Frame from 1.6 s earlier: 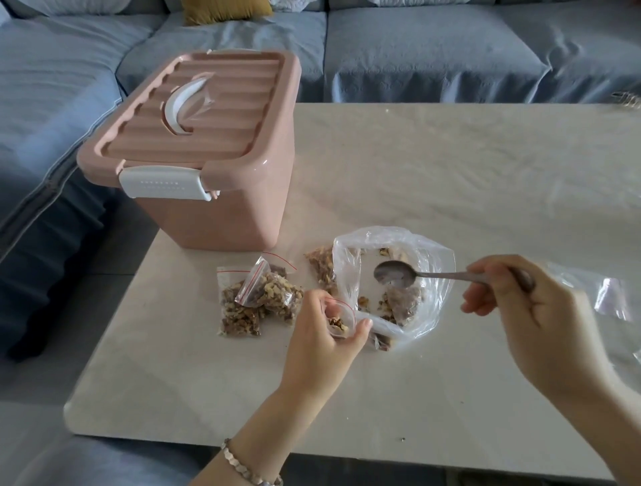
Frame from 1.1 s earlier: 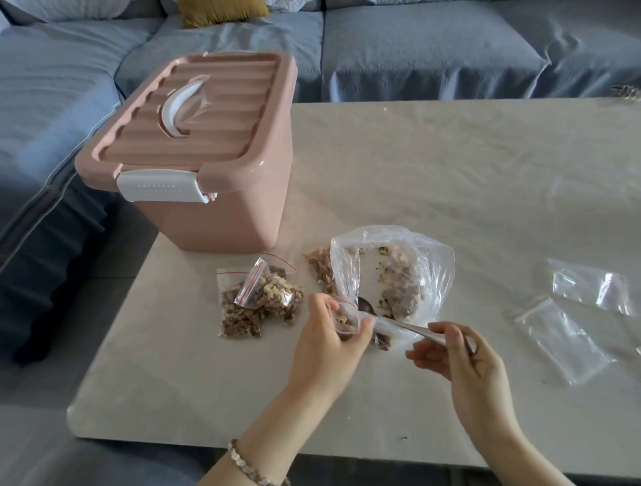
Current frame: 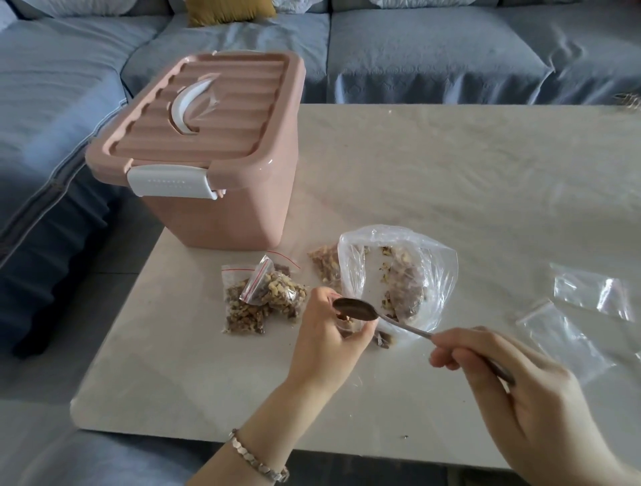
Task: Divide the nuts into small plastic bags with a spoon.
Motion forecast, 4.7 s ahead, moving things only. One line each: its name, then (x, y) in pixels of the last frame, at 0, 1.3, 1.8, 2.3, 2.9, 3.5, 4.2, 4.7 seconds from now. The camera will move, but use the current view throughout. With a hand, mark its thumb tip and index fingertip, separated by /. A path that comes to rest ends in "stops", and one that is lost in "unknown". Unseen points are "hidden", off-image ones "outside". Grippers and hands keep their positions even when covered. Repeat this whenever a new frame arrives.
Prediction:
metal spoon: (421, 334) (413, 304) stops
small clear zip bag: (347, 326) (291, 335) (262, 332) (264, 324) stops
small clear zip bag: (564, 342) (564, 342) (564, 342) (564, 342) (564, 342) (396, 326) (404, 341) (400, 335)
left hand: (375, 316)/(352, 305) (295, 320)/(282, 327) (240, 313)/(239, 310) (388, 347)/(391, 338) (441, 333)/(438, 314) (396, 324)/(394, 332) (390, 335)/(390, 337) (402, 331)/(412, 352)
right hand: (466, 339)/(432, 332) (280, 360)/(290, 304) (261, 319)/(271, 298) (515, 317)/(513, 300) (522, 323)/(531, 292) (390, 323)/(380, 317) (394, 354)/(401, 342) (383, 350)/(393, 350)

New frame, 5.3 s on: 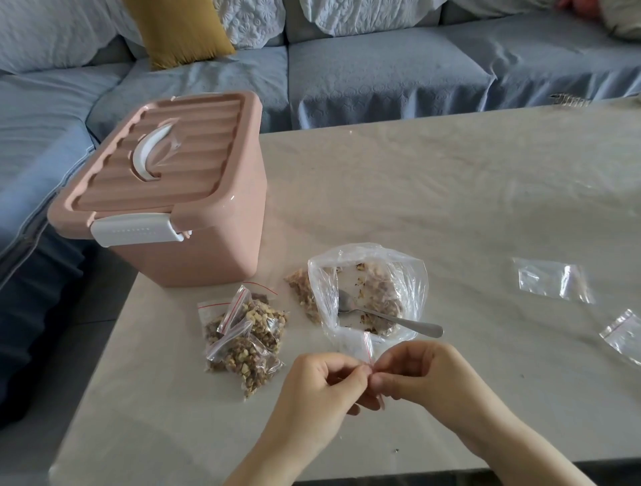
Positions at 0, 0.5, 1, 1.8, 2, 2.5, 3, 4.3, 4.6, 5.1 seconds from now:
metal spoon: (387, 318) (387, 318) (387, 318) (387, 318) (387, 318) (388, 318) (391, 307) (422, 311) (451, 284) (414, 284)
small clear zip bag: (370, 363) (369, 364) (358, 352) (354, 376) (355, 376) (340, 364) (307, 324) (320, 332) (341, 330) (352, 332)
left hand: (366, 364)/(385, 383) (368, 370)/(375, 387) (360, 368)/(340, 377) (380, 372)/(353, 359) (374, 369)/(354, 354) (354, 359)/(336, 347) (326, 314)/(312, 303) (349, 330)/(327, 301) (372, 325)/(347, 300) (372, 332)/(351, 306)
right hand: (360, 387)/(372, 381) (361, 376)/(363, 384) (375, 354)/(372, 348) (351, 383)/(328, 371) (351, 389)/(320, 354) (405, 323)/(395, 308) (421, 302)/(414, 305) (480, 296)/(449, 309) (521, 249)/(485, 272) (455, 216)/(437, 256)

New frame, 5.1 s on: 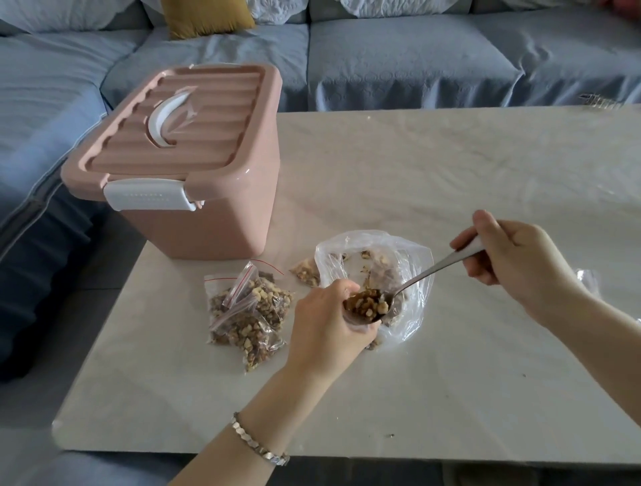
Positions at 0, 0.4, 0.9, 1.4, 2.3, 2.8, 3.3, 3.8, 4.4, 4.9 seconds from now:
metal spoon: (426, 273) (383, 279) (444, 274) (419, 320) (433, 332) (450, 298) (439, 288) (395, 286) (373, 310) (444, 274)
small clear zip bag: (358, 317) (352, 319) (319, 315) (337, 322) (341, 329) (339, 326) (342, 325) (346, 333) (344, 331) (329, 315)
left hand: (376, 318)/(358, 291) (378, 312)/(355, 288) (340, 309)/(322, 297) (353, 321)/(345, 311) (366, 328)/(351, 312) (372, 331)/(341, 294) (366, 322)/(347, 310) (368, 327)/(343, 315) (363, 326)/(348, 314) (354, 313)/(335, 296)
right hand: (475, 207)/(453, 246) (394, 230)/(403, 260) (499, 256)/(473, 269) (459, 318)/(441, 323) (484, 322)/(458, 332) (515, 285)/(487, 299) (517, 249)/(485, 276) (414, 232)/(412, 272) (382, 275)/(388, 297) (489, 269)/(465, 269)

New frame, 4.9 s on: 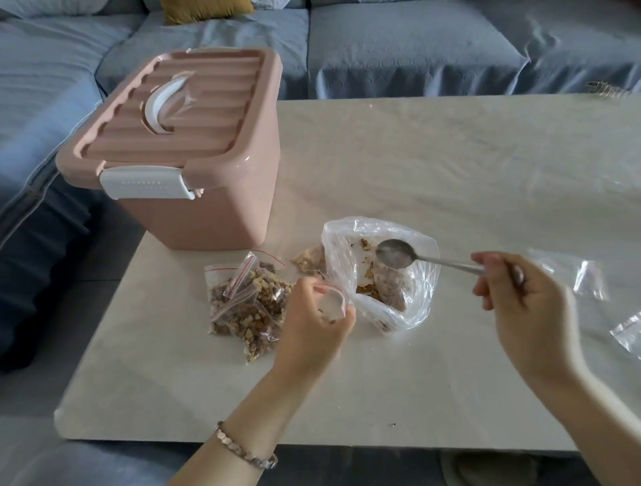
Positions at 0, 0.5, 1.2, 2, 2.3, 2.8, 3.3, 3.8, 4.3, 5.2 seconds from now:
metal spoon: (449, 264) (398, 275) (406, 317) (462, 286) (438, 289) (406, 292) (428, 289) (416, 284) (420, 326) (450, 295)
small clear zip bag: (332, 306) (323, 291) (332, 304) (341, 320) (352, 330) (349, 328) (341, 323) (346, 322) (360, 326) (340, 320)
left hand: (357, 303)/(337, 286) (346, 291)/(331, 279) (355, 307)/(340, 289) (368, 323)/(348, 305) (377, 329)/(351, 308) (374, 328)/(351, 309) (362, 323)/(345, 308) (370, 315)/(352, 310) (385, 327)/(369, 314) (369, 323)/(346, 299)
right hand: (496, 259)/(471, 259) (412, 283)/(396, 275) (436, 311)/(416, 317) (536, 252)/(501, 276) (497, 231)/(471, 267) (428, 261)/(422, 286) (482, 259)/(440, 279) (458, 297)/(435, 288) (456, 333)/(435, 335) (534, 259)/(494, 287)

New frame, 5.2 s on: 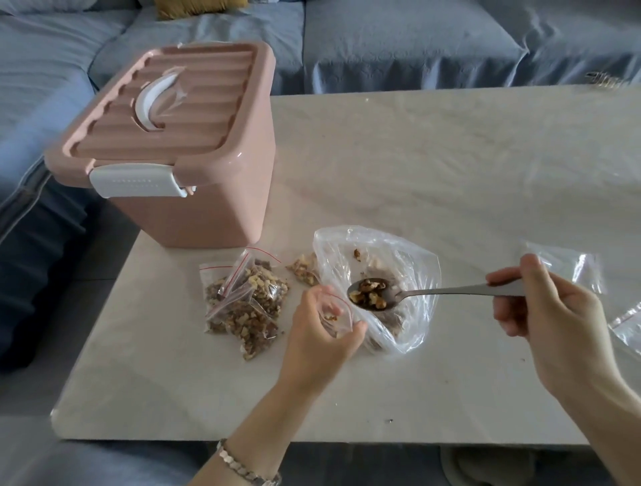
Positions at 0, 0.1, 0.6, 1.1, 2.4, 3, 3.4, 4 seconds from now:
metal spoon: (446, 291) (437, 289) (393, 300) (385, 324) (457, 286) (464, 284) (450, 283) (440, 294)
small clear zip bag: (335, 317) (338, 321) (342, 327) (342, 332) (308, 266) (307, 256) (345, 309) (316, 311)
left hand: (365, 319)/(341, 295) (368, 320)/(343, 295) (372, 325)/(345, 303) (362, 327)/(345, 308) (323, 259)/(308, 254) (324, 249)/(306, 246) (370, 294)/(341, 291) (314, 298)/(307, 311)
right hand: (530, 253)/(490, 282) (521, 245)/(480, 280) (432, 264)/(415, 297) (418, 301)/(396, 315) (502, 288)/(478, 288) (502, 286)/(482, 295) (488, 289)/(465, 287) (490, 302)/(456, 292)

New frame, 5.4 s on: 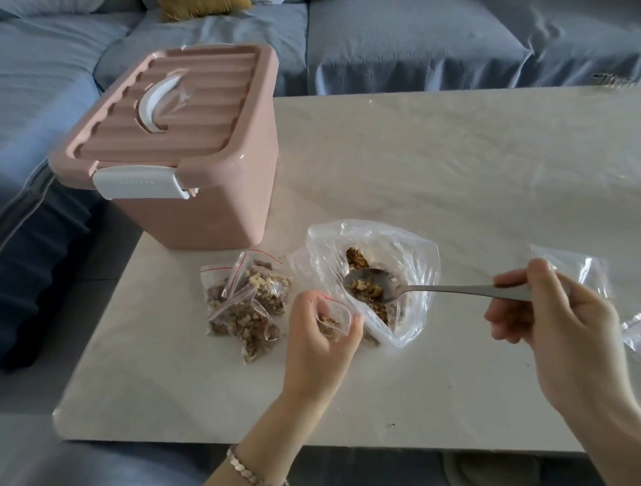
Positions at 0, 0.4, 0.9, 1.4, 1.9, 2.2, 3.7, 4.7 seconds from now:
metal spoon: (451, 290) (404, 313) (457, 273) (407, 303) (421, 324) (453, 295) (436, 305) (454, 313)
small clear zip bag: (333, 322) (337, 328) (326, 329) (335, 321) (334, 322) (333, 326) (347, 334) (336, 318)
left hand: (363, 313)/(337, 310) (367, 321)/(342, 307) (357, 323)/(331, 315) (367, 321)/(341, 305) (367, 323)/(346, 305) (364, 329)/(344, 311) (375, 326)/(348, 317) (368, 319)/(344, 305)
right hand: (533, 259)/(497, 285) (443, 294)/(415, 313) (524, 259)/(489, 268) (443, 304)/(423, 304) (460, 320)/(435, 328) (520, 283)/(486, 297) (483, 307)/(447, 310) (523, 304)/(487, 318)

